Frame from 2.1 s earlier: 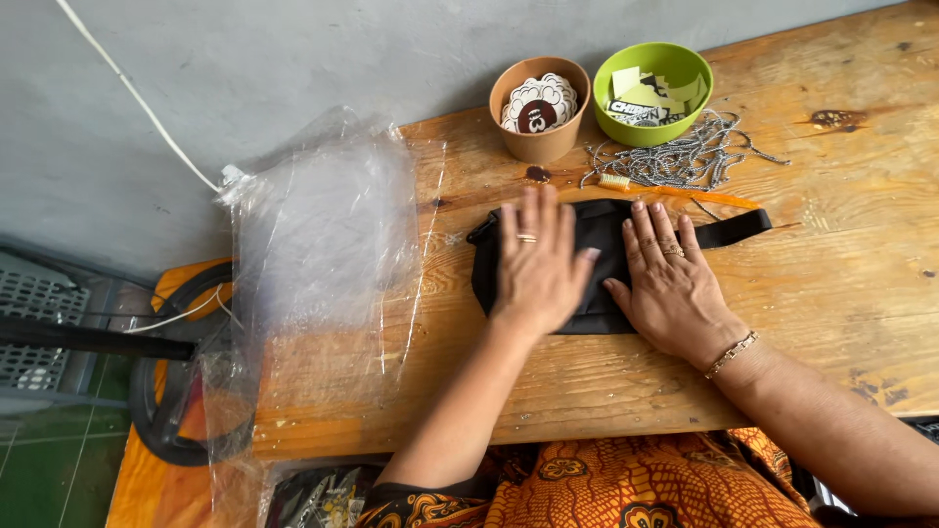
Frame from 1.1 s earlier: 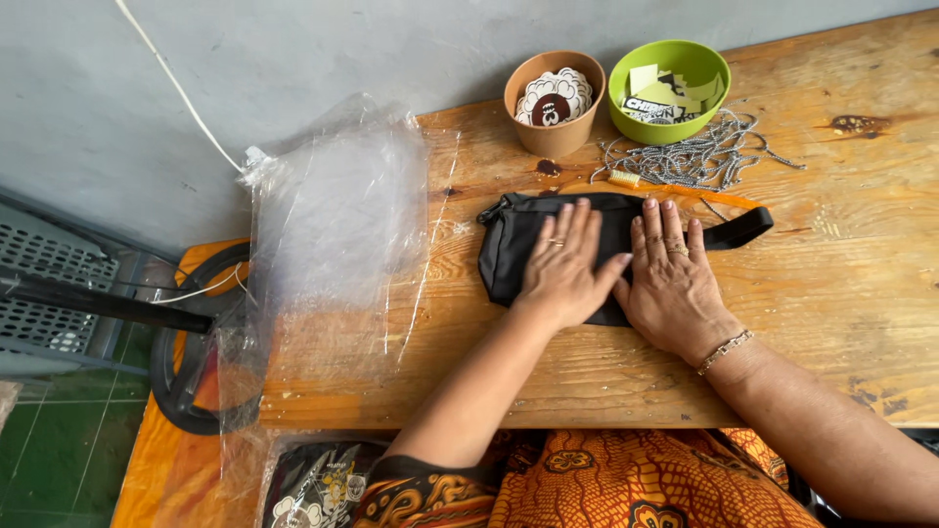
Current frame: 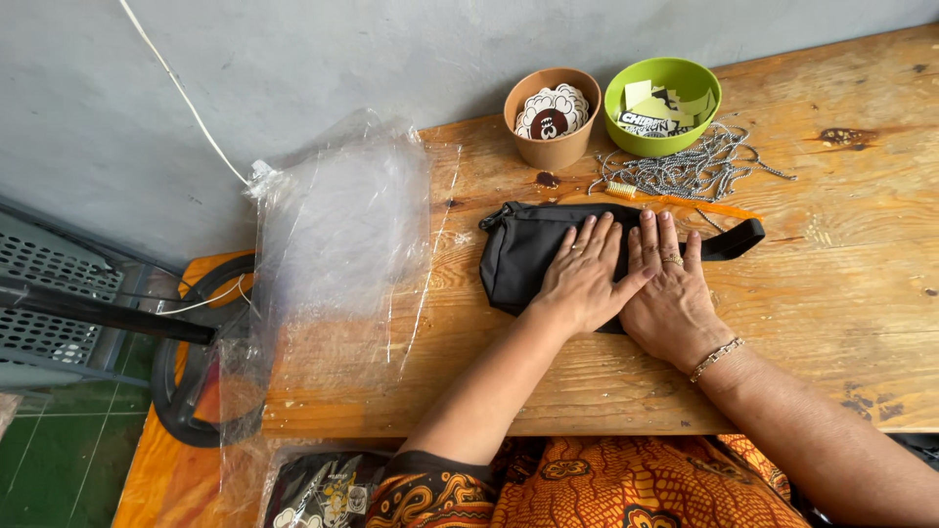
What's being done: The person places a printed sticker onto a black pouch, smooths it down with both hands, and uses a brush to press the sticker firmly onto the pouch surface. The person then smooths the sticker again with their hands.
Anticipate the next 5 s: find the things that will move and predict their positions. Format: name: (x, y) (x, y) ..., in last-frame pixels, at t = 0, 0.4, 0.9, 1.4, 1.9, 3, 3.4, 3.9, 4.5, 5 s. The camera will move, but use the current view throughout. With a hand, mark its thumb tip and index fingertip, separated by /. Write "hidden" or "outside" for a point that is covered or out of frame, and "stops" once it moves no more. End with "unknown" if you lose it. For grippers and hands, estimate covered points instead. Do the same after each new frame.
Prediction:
left hand: (655, 275)/(615, 227) (612, 266)/(556, 229) (612, 263)/(569, 224) (630, 261)/(589, 219) (633, 257)/(602, 217) (570, 258)/(541, 252) (560, 236)/(558, 204) (571, 246)/(563, 217) (566, 255)/(559, 216) (566, 255)/(561, 216)
right hand: (622, 290)/(635, 233) (606, 290)/(634, 234) (607, 286)/(638, 232) (608, 289)/(637, 234) (605, 290)/(636, 235) (602, 286)/(638, 236) (518, 331)/(542, 268) (561, 299)/(575, 250) (563, 290)/(574, 239) (580, 248)/(582, 215)

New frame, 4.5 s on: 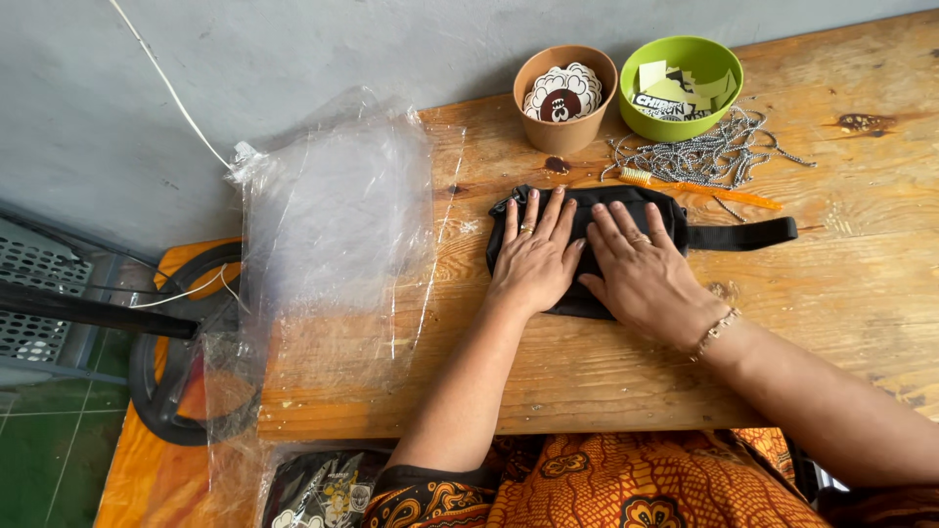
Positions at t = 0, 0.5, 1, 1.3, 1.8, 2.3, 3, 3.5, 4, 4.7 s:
left hand: (582, 245)/(572, 203) (582, 245)/(575, 203) (584, 246)/(575, 203) (581, 253)/(565, 195) (583, 237)/(559, 197) (599, 248)/(566, 207) (592, 250)/(549, 210) (630, 218)/(573, 189) (577, 283)/(537, 245) (595, 225)/(579, 185)
right hand: (579, 282)/(590, 228) (600, 238)/(601, 203) (635, 242)/(651, 227) (560, 257)/(591, 198) (585, 272)/(615, 210) (586, 271)/(616, 210) (584, 269)/(617, 209) (594, 271)/(620, 211) (581, 267)/(618, 209) (588, 273)/(618, 211)

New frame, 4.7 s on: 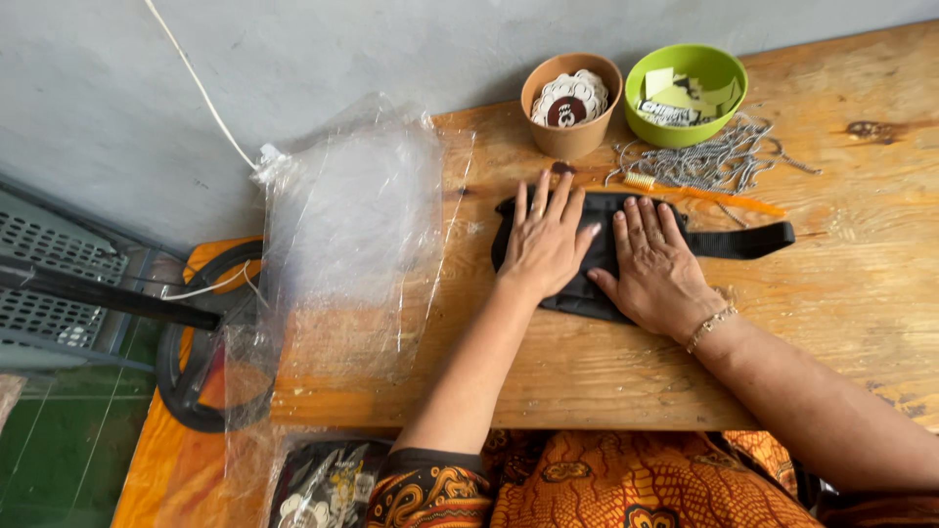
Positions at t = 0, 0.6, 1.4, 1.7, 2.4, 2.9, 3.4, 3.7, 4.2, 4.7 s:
left hand: (596, 228)/(582, 189) (583, 241)/(582, 202) (591, 243)/(588, 197) (594, 244)/(579, 189) (585, 239)/(562, 195) (586, 239)/(561, 195) (586, 239)/(561, 197) (586, 239)/(562, 198) (578, 235)/(556, 194) (623, 242)/(609, 196)
right hand: (588, 274)/(620, 215) (593, 275)/(619, 215) (620, 201)/(622, 196) (619, 199)/(627, 194) (646, 201)/(672, 202) (648, 205)/(662, 205) (656, 222)/(667, 203) (664, 227)/(662, 203) (657, 226)/(658, 207) (652, 224)/(655, 203)

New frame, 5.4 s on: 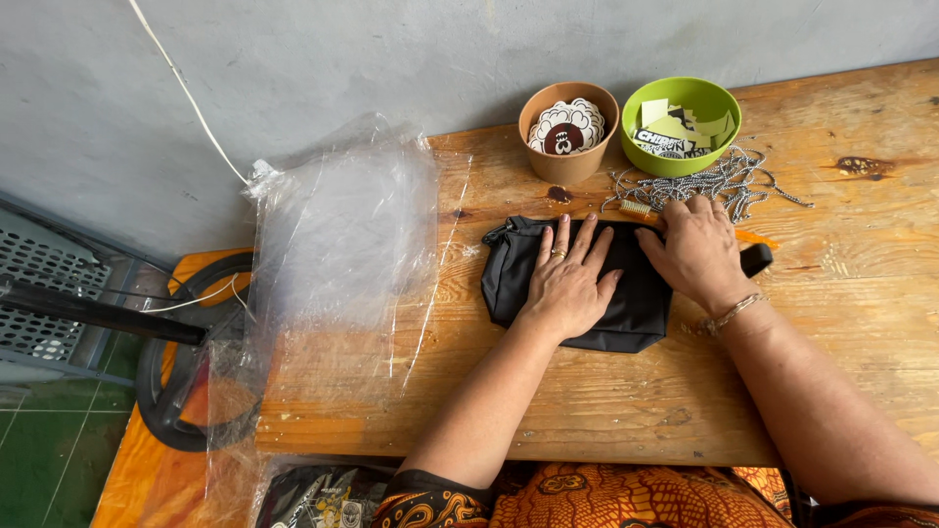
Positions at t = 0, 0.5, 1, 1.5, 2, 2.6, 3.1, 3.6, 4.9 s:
left hand: (620, 274)/(609, 231) (617, 282)/(606, 234) (576, 258)/(561, 229) (571, 241)/(551, 207) (582, 244)/(562, 219) (583, 243)/(561, 217) (601, 257)/(571, 225) (593, 263)/(546, 225) (581, 258)/(559, 223)
right hand: (640, 233)/(665, 233) (572, 295)/(611, 233) (579, 294)/(602, 237) (568, 300)/(573, 242) (608, 291)/(627, 255) (555, 299)/(576, 239) (581, 306)/(608, 246) (580, 306)/(610, 244) (599, 291)/(591, 242)

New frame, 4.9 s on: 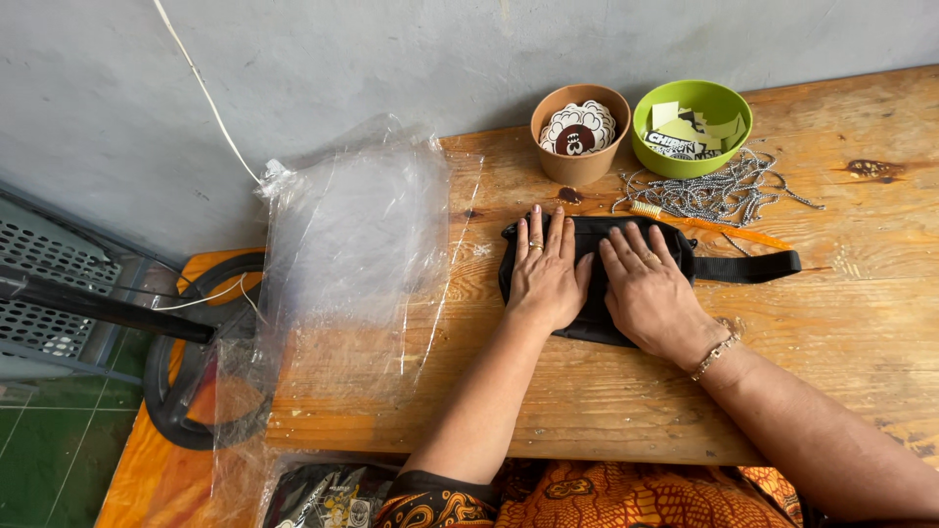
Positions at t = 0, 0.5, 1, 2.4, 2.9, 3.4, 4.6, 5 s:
left hand: (593, 257)/(570, 223) (584, 264)/(581, 225) (686, 285)/(676, 241) (649, 254)/(648, 266) (652, 252)/(647, 257) (632, 246)/(624, 254) (664, 278)/(637, 246) (662, 306)/(628, 252)
right hand: (610, 290)/(602, 241) (632, 260)/(647, 264) (723, 275)/(722, 269) (653, 214)/(639, 205) (641, 222)/(631, 216) (680, 255)/(659, 245) (653, 262)/(661, 258) (659, 246)/(664, 238)

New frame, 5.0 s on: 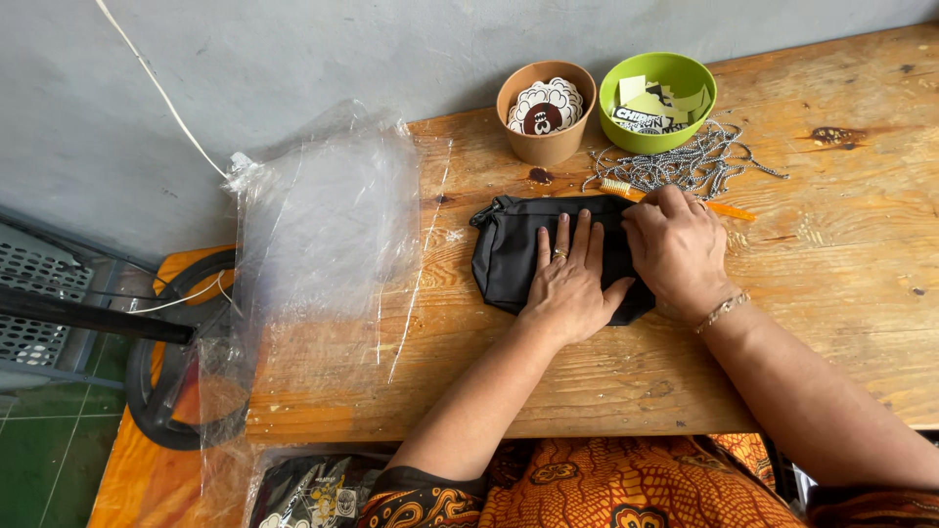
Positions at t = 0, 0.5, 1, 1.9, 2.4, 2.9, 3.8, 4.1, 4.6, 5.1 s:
left hand: (632, 282)/(598, 230) (619, 296)/(594, 228) (621, 294)/(583, 227) (599, 265)/(544, 225) (643, 273)/(610, 224) (633, 267)/(609, 235) (637, 266)/(603, 229) (617, 254)/(557, 212) (599, 245)/(543, 210) (616, 250)/(583, 211)
right hand: (627, 222)/(632, 215) (602, 293)/(622, 232) (595, 294)/(610, 238) (594, 292)/(610, 235) (597, 302)/(609, 231) (629, 267)/(623, 226) (618, 278)/(615, 239) (611, 283)/(615, 243) stops

